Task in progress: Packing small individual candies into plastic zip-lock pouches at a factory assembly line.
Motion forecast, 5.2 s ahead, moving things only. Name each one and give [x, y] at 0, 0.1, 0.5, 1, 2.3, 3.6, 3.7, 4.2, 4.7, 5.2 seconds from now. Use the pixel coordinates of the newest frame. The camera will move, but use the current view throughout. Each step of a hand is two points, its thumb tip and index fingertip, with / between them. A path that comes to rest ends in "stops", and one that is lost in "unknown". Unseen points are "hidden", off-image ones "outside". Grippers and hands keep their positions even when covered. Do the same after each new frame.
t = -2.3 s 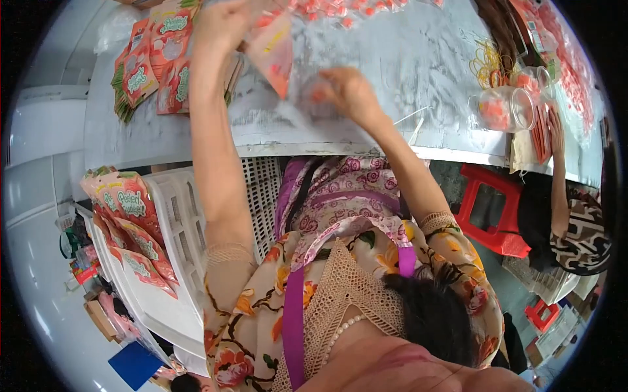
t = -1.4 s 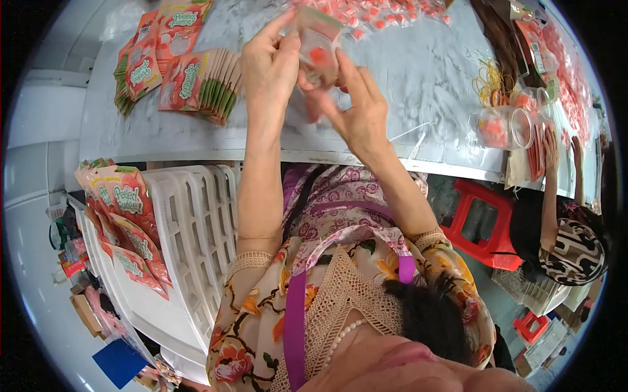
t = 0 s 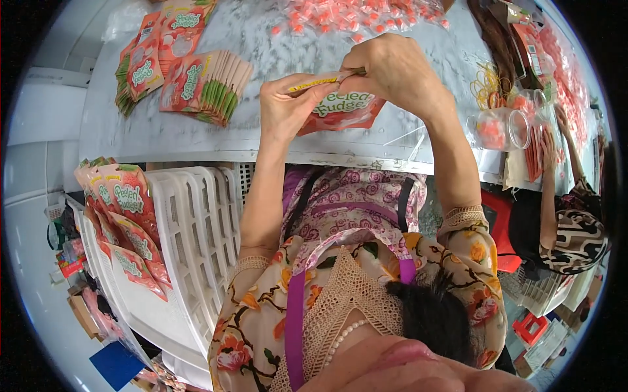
pink Peeled Fudge zip-lock pouch: [339, 103] [338, 104] [326, 114] [156, 264] hidden hidden hidden hidden hidden hidden
bunch of wrapped red candies: hidden hidden hidden hidden [389, 89] [392, 123] stops
left hand: [331, 86]/[329, 78] [332, 88]/[329, 80] [307, 104]/[307, 97] [121, 285]/[119, 272] [349, 89]/[356, 78] [374, 135]/[373, 101] [373, 136]/[372, 103] [329, 75]/[325, 51] [329, 93]/[335, 60] [338, 102]/[339, 69]
right hand: [348, 86]/[355, 71] [348, 88]/[356, 75] [345, 102]/[353, 85] [300, 196]/[261, 145] [427, 68]/[417, 63] [427, 106]/[417, 93] [420, 105]/[409, 95] [399, 81]/[390, 65] [384, 88]/[373, 70] [384, 57]/[382, 52]

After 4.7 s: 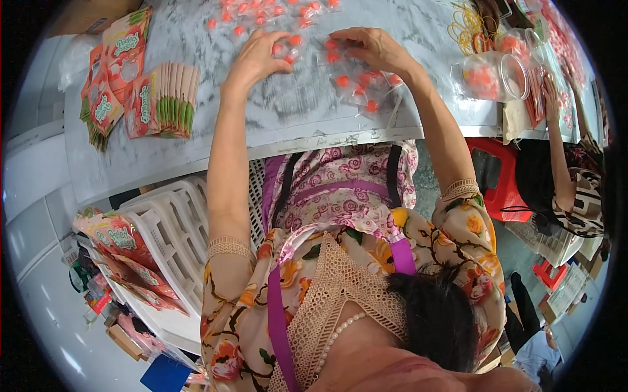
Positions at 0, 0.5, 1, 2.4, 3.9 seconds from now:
pink Peeled Fudge zip-lock pouch: [142, 105] [142, 105] [142, 105] [142, 105] [170, 82]
bunch of wrapped red candies: [366, 88] [366, 88] [362, 76] [349, 70] [346, 78]
left hand: [289, 70]/[287, 32] [300, 78]/[293, 42] [336, 80]/[331, 44] [316, 75]/[298, 39] [190, 103]/[185, 106]
right hand: [349, 50]/[332, 33] [343, 16]/[340, 11] [373, 45]/[356, 36] [340, 46]/[311, 34] [205, 97]/[188, 90]

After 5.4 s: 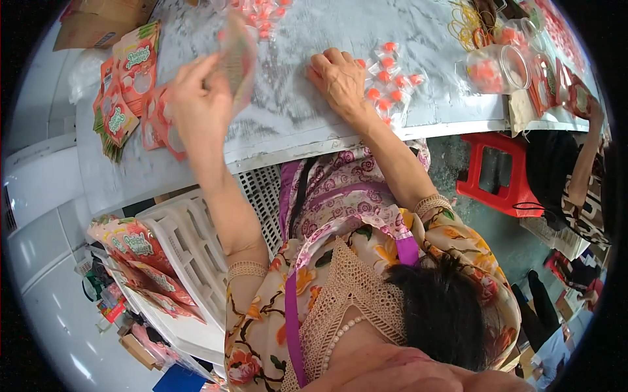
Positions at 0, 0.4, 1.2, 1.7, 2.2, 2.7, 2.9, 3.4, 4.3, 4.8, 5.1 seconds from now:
pink Peeled Fudge zip-lock pouch: [237, 61] [304, 45] [317, 52] [276, 44] [299, 55] [326, 51] [326, 53] [314, 64] [314, 64] [318, 34] [299, 31]
bunch of wrapped red candies: [378, 80] [362, 29] [342, 45] hidden hidden hidden hidden hidden hidden hidden hidden
bunch of wrapped red candies: hidden hidden [401, 89] [401, 89] [384, 72] [377, 30] [331, 51] [337, 50] hidden hidden hidden
bunch of wrapped red candies: hidden hidden hidden hidden hidden [374, 83] [374, 83] [374, 83] [374, 83] [374, 83] [357, 70]
left hand: [210, 77]/[209, 55] [289, 60]/[292, 43] [310, 45]/[307, 35] [262, 37]/[263, 40] [279, 48]/[278, 44] [308, 52]/[310, 41] [307, 52]/[312, 42] [320, 52]/[324, 42] [339, 43]/[340, 44] [294, 22]/[302, 11] [278, 17]/[282, 4]
right hand: [315, 71]/[317, 62] [363, 1]/[353, 6] [343, 33]/[349, 17] [363, 89]/[367, 63] [370, 78]/[375, 67] [369, 35]/[372, 35] [339, 47]/[338, 42] [336, 67]/[335, 59] [352, 26]/[355, 1] outside [347, 68]/[359, 35]

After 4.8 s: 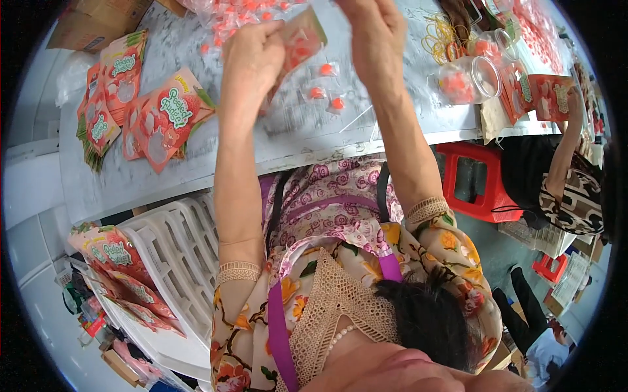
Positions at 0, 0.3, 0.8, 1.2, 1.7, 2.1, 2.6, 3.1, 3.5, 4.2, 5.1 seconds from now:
pink Peeled Fudge zip-lock pouch: [294, 49] [276, 46] [293, 54] [316, 44] [289, 31] [313, 45] [345, 65] [316, 79] [311, 106] [300, 114] [295, 118]
bunch of wrapped red candies: [326, 89] [331, 84] [366, 43] [340, 12] hidden hidden hidden hidden hidden hidden hidden
left hand: [273, 37]/[282, 27] [258, 32]/[263, 20] [266, 41]/[272, 26] [289, 36]/[298, 20] [260, 25]/outside [262, 35]/[264, 28] [293, 42]/[298, 47] [301, 81]/[297, 58] [302, 86]/[300, 72] [294, 95]/[291, 84] [288, 104]/[288, 92]
right hand: outside [321, 82]/[335, 50] [365, 22]/[361, 36] outside [304, 87]/[329, 44] [358, 61]/[361, 51] [388, 55]/[391, 58] [362, 64]/[366, 62] [328, 88]/[332, 66] [310, 94]/[323, 77] [303, 102]/[318, 84]

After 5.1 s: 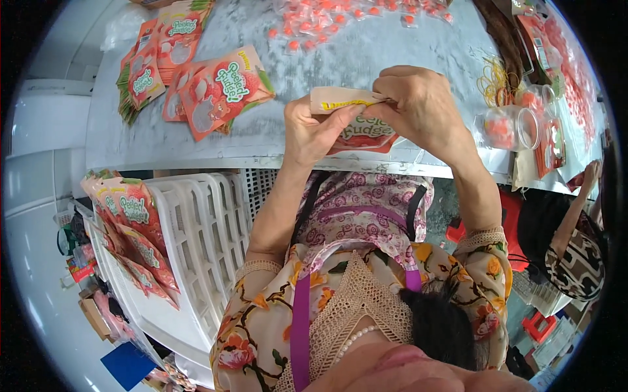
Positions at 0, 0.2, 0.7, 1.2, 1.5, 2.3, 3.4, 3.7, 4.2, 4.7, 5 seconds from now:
pink Peeled Fudge zip-lock pouch: [358, 123] [352, 121] [352, 122] [344, 120] [345, 123] [318, 125] hidden hidden hidden hidden hidden
bunch of wrapped red candies: hidden hidden hidden hidden hidden hidden [317, 26] [347, 69] [386, 96] [406, 121] [406, 123]
left hand: [353, 109]/[355, 98] [341, 104]/[342, 95] [340, 104]/[341, 96] [328, 105]/[329, 98] [326, 108]/[326, 101] [298, 111]/[289, 102] [107, 280]/[97, 274] [321, 124]/[325, 107] [341, 96]/[343, 75] [398, 129]/[406, 95] [387, 123]/[395, 94]
right hand: [370, 111]/[388, 99] [366, 108]/[387, 95] [357, 113]/[381, 100] [376, 118]/[389, 101] [372, 111]/[387, 99] [367, 100]/[369, 78] [308, 28]/[307, 16] [351, 48]/[350, 42] [425, 83]/[417, 69] [432, 110]/[423, 93] [441, 113]/[430, 97]

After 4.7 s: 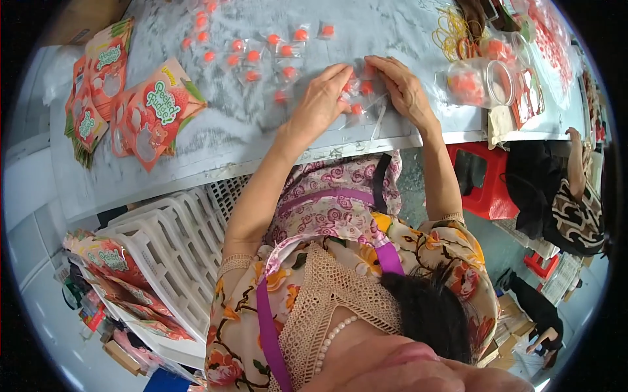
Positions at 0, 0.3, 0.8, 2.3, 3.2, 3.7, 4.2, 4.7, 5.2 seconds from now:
bunch of wrapped red candies: [357, 94] [359, 96] [359, 96] [346, 94] [340, 93] [340, 93] [340, 93] [328, 92] [344, 81]
left hand: [350, 105]/[351, 66] [334, 103]/[337, 69] [253, 72]/[246, 51] [330, 114]/[323, 68] [206, 45]/[203, 30] [216, 59]/[217, 40] [277, 84]/[262, 54] [211, 90]/[175, 80] [205, 84]/[167, 83]
right hand: [385, 76]/[370, 60] [395, 79]/[380, 63] [321, 53]/[294, 43] [360, 78]/[338, 63] [304, 48]/[289, 26] [304, 47]/[279, 27] [311, 61]/[278, 47] [326, 74]/[305, 52] [292, 91]/[275, 75]

